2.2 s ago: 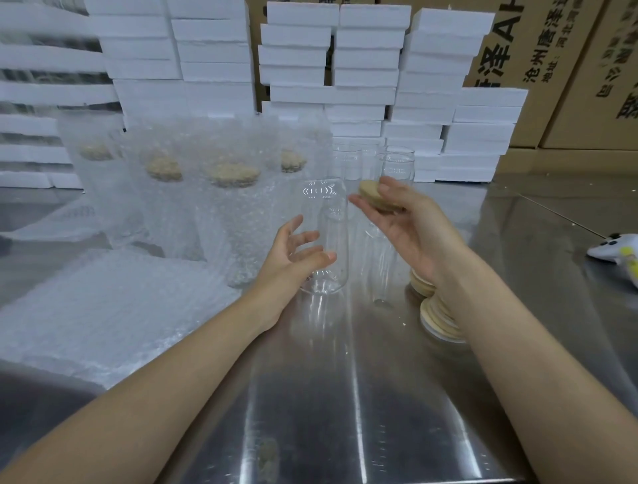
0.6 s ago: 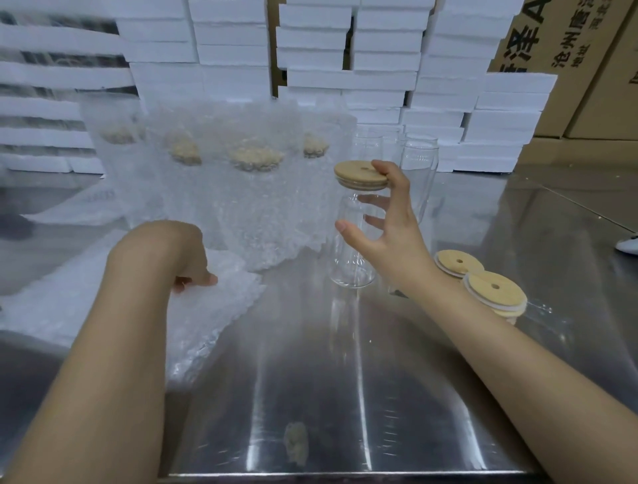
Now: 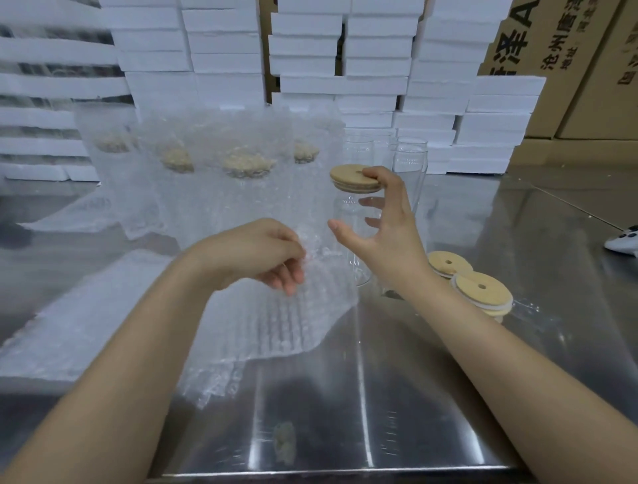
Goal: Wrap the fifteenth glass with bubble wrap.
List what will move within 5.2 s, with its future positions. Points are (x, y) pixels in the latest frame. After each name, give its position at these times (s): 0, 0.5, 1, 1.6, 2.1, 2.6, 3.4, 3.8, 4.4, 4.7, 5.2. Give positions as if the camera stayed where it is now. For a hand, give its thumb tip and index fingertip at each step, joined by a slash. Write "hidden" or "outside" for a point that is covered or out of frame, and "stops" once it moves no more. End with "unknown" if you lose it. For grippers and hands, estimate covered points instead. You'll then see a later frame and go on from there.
clear drinking glass: (353, 236) (370, 232) (394, 210) (370, 223) (386, 211) (395, 210) (372, 221) (389, 215) (378, 209) (358, 201) (308, 219)
round wooden lid: (356, 178) (374, 175) (429, 156) (421, 199) (449, 183) (455, 177) (427, 191) (444, 193) (442, 184) (415, 174) (324, 188)
bubble wrap bag: (269, 309) (266, 285) (267, 293) (269, 293) (284, 283) (288, 290) (282, 287) (311, 268) (337, 261) (320, 251) (294, 245)
left hand: (302, 250)/(301, 267) (356, 271)/(329, 277) (318, 270)/(314, 231) (304, 248)/(312, 244) (369, 252)/(336, 194) (356, 242)/(331, 244) (308, 227)/(311, 241) (375, 256)/(365, 198) (379, 252)/(334, 170) (364, 243)/(319, 152) (357, 218)/(278, 123)
right hand: (330, 222)/(363, 169) (347, 213)/(383, 166) (384, 181)/(439, 155) (387, 189)/(424, 197) (417, 171)/(449, 185) (410, 177)/(459, 181) (389, 186)/(428, 194) (407, 175)/(441, 192) (408, 170)/(439, 180) (380, 175)/(417, 176) (338, 208)/(335, 189)

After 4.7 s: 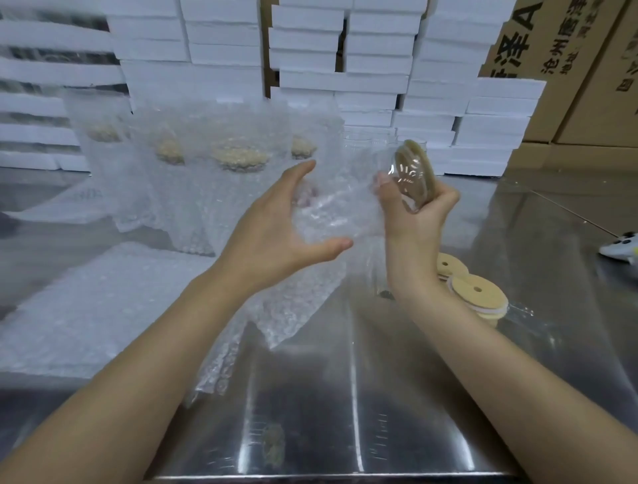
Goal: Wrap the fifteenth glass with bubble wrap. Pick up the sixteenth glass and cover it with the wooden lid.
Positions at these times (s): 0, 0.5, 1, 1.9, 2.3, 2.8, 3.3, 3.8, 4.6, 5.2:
clear drinking glass: (355, 200) (299, 218) (316, 221) (297, 208) (321, 218) (326, 233) (325, 231) (317, 227) (284, 212) (274, 205)
round wooden lid: (414, 174) (316, 186) (305, 166) (280, 152) (322, 157) (326, 175) (324, 174) (319, 174) (285, 160) (276, 152)
bubble wrap bag: (314, 250) (288, 243) (324, 211) (305, 189) (329, 206) (333, 215) (330, 213) (323, 207) (286, 190) (278, 185)
bubble-wrapped lidded glass: (237, 192) (237, 192) (237, 192) (237, 192) (237, 192) (237, 192) (237, 192) (237, 192) (220, 187) (209, 183)
bubble-wrapped lidded glass: (176, 186) (176, 186) (176, 186) (176, 186) (176, 186) (176, 186) (176, 186) (176, 186) (157, 181) (152, 179)
bubble-wrapped lidded glass: (306, 151) (306, 151) hidden hidden hidden hidden hidden hidden hidden (279, 139)
left hand: (359, 242)/(317, 148) (353, 217)/(275, 116) (345, 197)/(270, 127) (324, 199)/(292, 168) (356, 228)/(312, 167) (341, 215)/(315, 186) (326, 188)/(283, 160) (339, 212)/(290, 170) (275, 177)/(190, 131) (257, 176)/(193, 129)
right hand: (378, 174)/(416, 176) (334, 206)/(332, 186) (348, 192)/(370, 183) (339, 222)/(320, 239) (346, 238)/(351, 260) (389, 171)/(359, 193) (354, 187)/(364, 209) (296, 270)/(352, 210) (255, 228)/(312, 180) (242, 217)/(297, 183)

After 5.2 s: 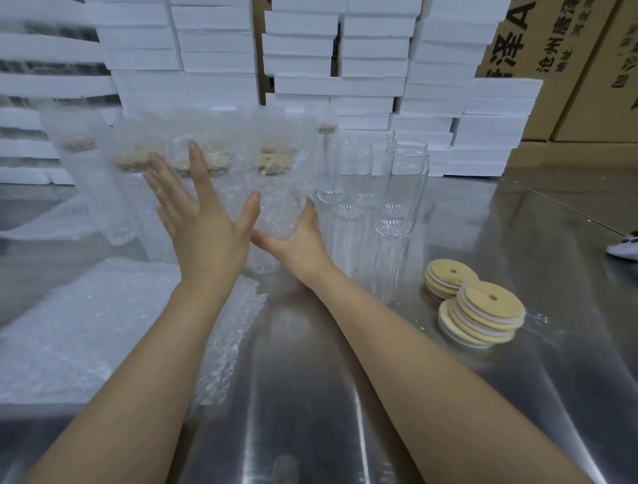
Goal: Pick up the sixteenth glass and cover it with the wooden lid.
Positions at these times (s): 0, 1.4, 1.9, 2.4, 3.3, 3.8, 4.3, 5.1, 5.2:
clear drinking glass: (276, 217) (288, 222) stops
clear drinking glass: (403, 190) (387, 218) (378, 210) (378, 225) (355, 238) (390, 261) (385, 269) (388, 247) (387, 246)
round wooden lid: (452, 271) (452, 271) (452, 271) (452, 271) (428, 208) (398, 180) (388, 190) (382, 175) (386, 177)
bubble-wrapped lidded glass: (207, 198) (225, 209) stops
left hand: (257, 188)/(189, 141) (369, 255)/(341, 217) (348, 232)/(351, 219) (383, 273)/(345, 221) (378, 262)/(334, 224) (396, 292)/(362, 231) (398, 300)/(364, 238) (333, 227)/(314, 274) (291, 251)/(256, 266)
right hand: (242, 230)/(297, 191) (351, 224)/(375, 213) (415, 194)/(368, 195) (358, 204)/(384, 182) (397, 209)/(430, 194) (390, 172)/(395, 167) (384, 187)/(385, 179) (378, 195)/(394, 166) (376, 192)/(399, 170)

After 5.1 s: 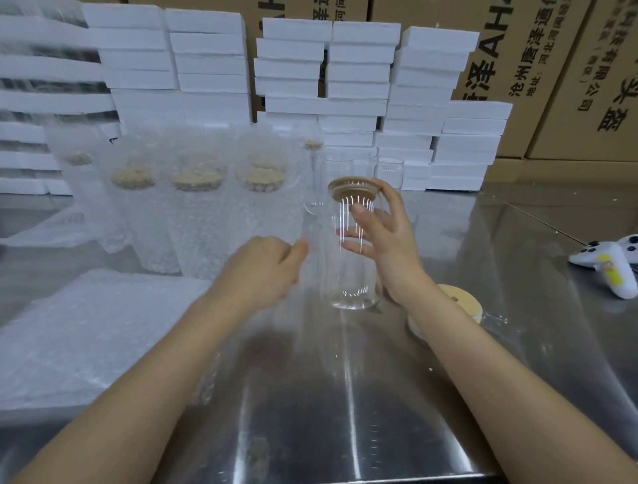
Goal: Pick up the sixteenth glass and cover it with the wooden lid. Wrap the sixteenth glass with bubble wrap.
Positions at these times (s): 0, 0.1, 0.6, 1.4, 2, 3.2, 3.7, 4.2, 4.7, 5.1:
clear drinking glass: (352, 251) (351, 251) (348, 251) (371, 243) (387, 235) (388, 234) (365, 237) (363, 226) (367, 217) (336, 223)
round wooden lid: (353, 189) (357, 191) (357, 192) (390, 188) (417, 181) (420, 183) (411, 195) (415, 203) (424, 192) (392, 198)
bubble wrap bag: (110, 334) (110, 334) (191, 339) (218, 314) (270, 238) (248, 276) (253, 282) (270, 276) (309, 251) (309, 240)
left hand: (310, 235)/(293, 278) (272, 257)/(240, 271) (256, 263)/(226, 282) (298, 280)/(291, 292) (212, 228)/(221, 231) (318, 272)/(308, 282) (306, 245)/(322, 237) (347, 272)/(360, 231) (355, 282)/(329, 194) (336, 275)/(310, 190)
right hand: (349, 207)/(365, 181) (348, 204)/(369, 185) (349, 205)/(374, 186) (369, 195)/(401, 184) (394, 189)/(424, 182) (396, 189)/(431, 183) (381, 192)/(419, 199) (388, 196)/(418, 211) (410, 183)/(429, 198) (348, 208)/(401, 207)

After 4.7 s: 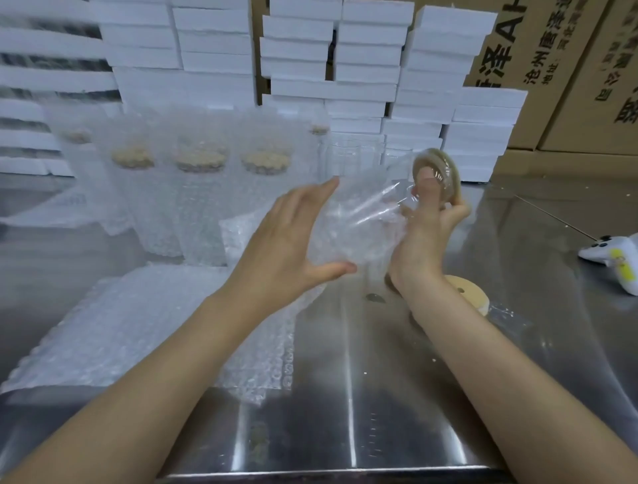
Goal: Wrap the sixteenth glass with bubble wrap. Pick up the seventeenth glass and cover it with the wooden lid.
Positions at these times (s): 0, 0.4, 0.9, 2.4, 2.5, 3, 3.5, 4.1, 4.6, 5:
clear drinking glass: (374, 203) (341, 208) (327, 220) (345, 225) (350, 225) (341, 234) (341, 236) (355, 228) (359, 212) (442, 180)
round wooden lid: (436, 177) (403, 182) (363, 204) (356, 161) (364, 167) (351, 178) (351, 179) (376, 167) (374, 151) (458, 140)
bubble wrap bag: (314, 234) (315, 226) (320, 221) (355, 203) (358, 203) (347, 213) (340, 214) (361, 205) (362, 191) (449, 163)
left hand: (359, 269)/(335, 178) (340, 262)/(316, 172) (364, 249)/(312, 143) (325, 219)/(305, 239) (328, 266)/(286, 287) (322, 247)/(306, 226) (291, 238)/(294, 248) (293, 255)/(306, 270) (297, 244)/(308, 256) (318, 246)/(317, 259)
right hand: (420, 167)/(440, 184) (355, 191)/(410, 193) (345, 199)/(378, 215) (350, 203)/(352, 185) (353, 203)/(361, 188) (339, 214)/(351, 193) (372, 188)/(375, 171) (353, 203)/(354, 191) (352, 196)/(370, 165) (431, 156)/(475, 149)

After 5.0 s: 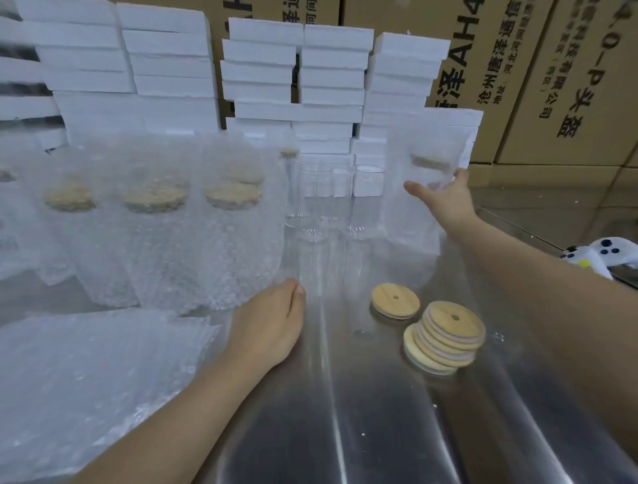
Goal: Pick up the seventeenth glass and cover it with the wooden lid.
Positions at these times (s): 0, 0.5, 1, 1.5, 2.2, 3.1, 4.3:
clear drinking glass: (419, 203) (411, 217) stops
round wooden lid: (430, 162) (418, 179) stops
bubble wrap bag: (423, 185) (413, 202) stops
clear drinking glass: (316, 205) (316, 205) (316, 205) (318, 205) (310, 246) (330, 255) (298, 268)
left hand: (297, 282)/(297, 296) (294, 283)/(294, 302) (290, 282)/(294, 300) (284, 282)/(297, 302) (281, 273)/(283, 263) (286, 257)/(337, 286) (315, 278)/(293, 254)
right hand: (406, 179)/(446, 169) (395, 197)/(441, 179) (312, 281)/(325, 283) (297, 226)/(342, 214) (282, 274)/(327, 245) (379, 215)/(309, 226) (353, 303)/(348, 283)

